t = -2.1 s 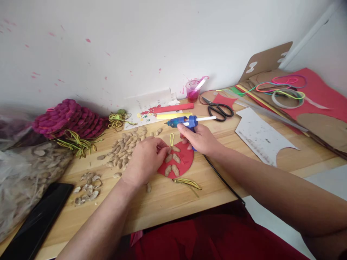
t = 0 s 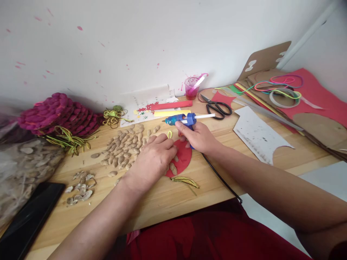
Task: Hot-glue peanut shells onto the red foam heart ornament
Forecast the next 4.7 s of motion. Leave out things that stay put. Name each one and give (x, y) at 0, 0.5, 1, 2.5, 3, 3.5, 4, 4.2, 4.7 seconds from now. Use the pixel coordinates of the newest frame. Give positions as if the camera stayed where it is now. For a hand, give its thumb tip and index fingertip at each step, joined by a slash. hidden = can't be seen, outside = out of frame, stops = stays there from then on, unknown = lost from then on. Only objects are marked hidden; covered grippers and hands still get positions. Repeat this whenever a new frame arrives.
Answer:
blue hot glue gun: (183, 121) (182, 120) (183, 120) (185, 126) stops
peanut shell half: (166, 148) (166, 148) (166, 148) (144, 129) (146, 131) stops
left hand: (177, 156)/(174, 156) (175, 153)/(173, 159) (159, 145)/(161, 144) (141, 131)/(142, 134) (143, 131)/(144, 136) stops
right hand: (176, 122)/(180, 135) (176, 122)/(180, 136) (176, 122)/(180, 136) (181, 132)/(183, 148) (180, 133)/(182, 150) (180, 133)/(183, 150) stops

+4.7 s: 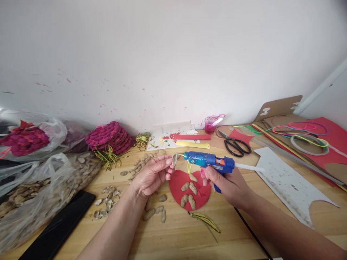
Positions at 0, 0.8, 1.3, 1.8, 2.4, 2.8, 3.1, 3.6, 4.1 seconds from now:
blue hot glue gun: (209, 162) (207, 162) (206, 167) (206, 168) (206, 167) (205, 167) (205, 167) (206, 165) (205, 153)
peanut shell half: (175, 160) (174, 159) (171, 155) (171, 156) (171, 156) (170, 155) (170, 155) (170, 155) (183, 172)
left hand: (175, 160)/(171, 165) (173, 160)/(170, 163) (169, 156)/(165, 162) (171, 158)/(167, 159) (169, 157)/(166, 161) (169, 156)/(165, 162) (169, 157)/(165, 163) (170, 156)/(166, 162) (184, 176)/(181, 172)
right hand: (205, 165)/(207, 183) (204, 166)/(206, 182) (202, 174)/(205, 188) (202, 174)/(204, 190) (201, 173)/(205, 189) (201, 173)/(205, 189) (201, 173)/(205, 189) (203, 171)/(205, 186) (201, 155)/(201, 165)

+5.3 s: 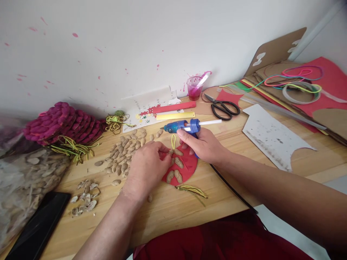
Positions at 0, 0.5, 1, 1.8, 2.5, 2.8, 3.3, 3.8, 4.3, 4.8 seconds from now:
blue hot glue gun: (183, 127) (182, 128) (186, 125) (185, 126) (186, 123) (186, 123) stops
left hand: (166, 154)/(168, 154) (166, 153)/(168, 154) (161, 153)/(173, 151) (173, 166)/(179, 156) (177, 166)/(178, 160) (176, 166)/(178, 160) (177, 167)/(178, 158) (177, 167)/(178, 158) (174, 166)/(178, 159) (174, 166)/(177, 158)
right hand: (178, 130)/(183, 144) (177, 132)/(181, 143) (179, 129)/(182, 141) (179, 129)/(182, 141) (180, 127)/(183, 137) (179, 126)/(182, 137) (181, 122)/(183, 134) stops

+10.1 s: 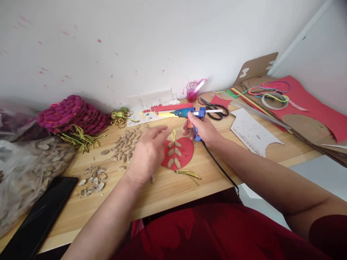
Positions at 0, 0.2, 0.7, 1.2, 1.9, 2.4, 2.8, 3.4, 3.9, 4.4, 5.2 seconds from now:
peanut shell half: hidden hidden hidden hidden hidden hidden hidden hidden (159, 139) (185, 139) (181, 138)
left hand: (163, 139)/(173, 133) (147, 125)/(152, 119) (136, 118)/(137, 121) (133, 127)/(138, 123) (153, 137)/(154, 133) (149, 137)/(155, 136) (152, 138)/(154, 133) (151, 137)/(150, 137) (160, 139)/(159, 139) (180, 140)/(178, 141) (174, 141)/(175, 138)

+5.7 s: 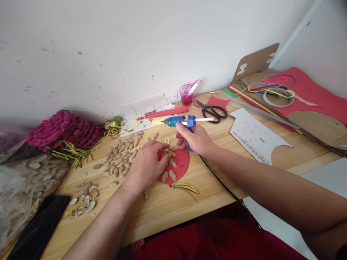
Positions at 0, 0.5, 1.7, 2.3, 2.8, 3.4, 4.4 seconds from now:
left hand: (168, 153)/(170, 148) (172, 146)/(174, 147) (126, 134)/(125, 140) (125, 141)/(125, 143) (119, 140)/(119, 147) (118, 141)/(122, 143) (119, 143)/(124, 143)

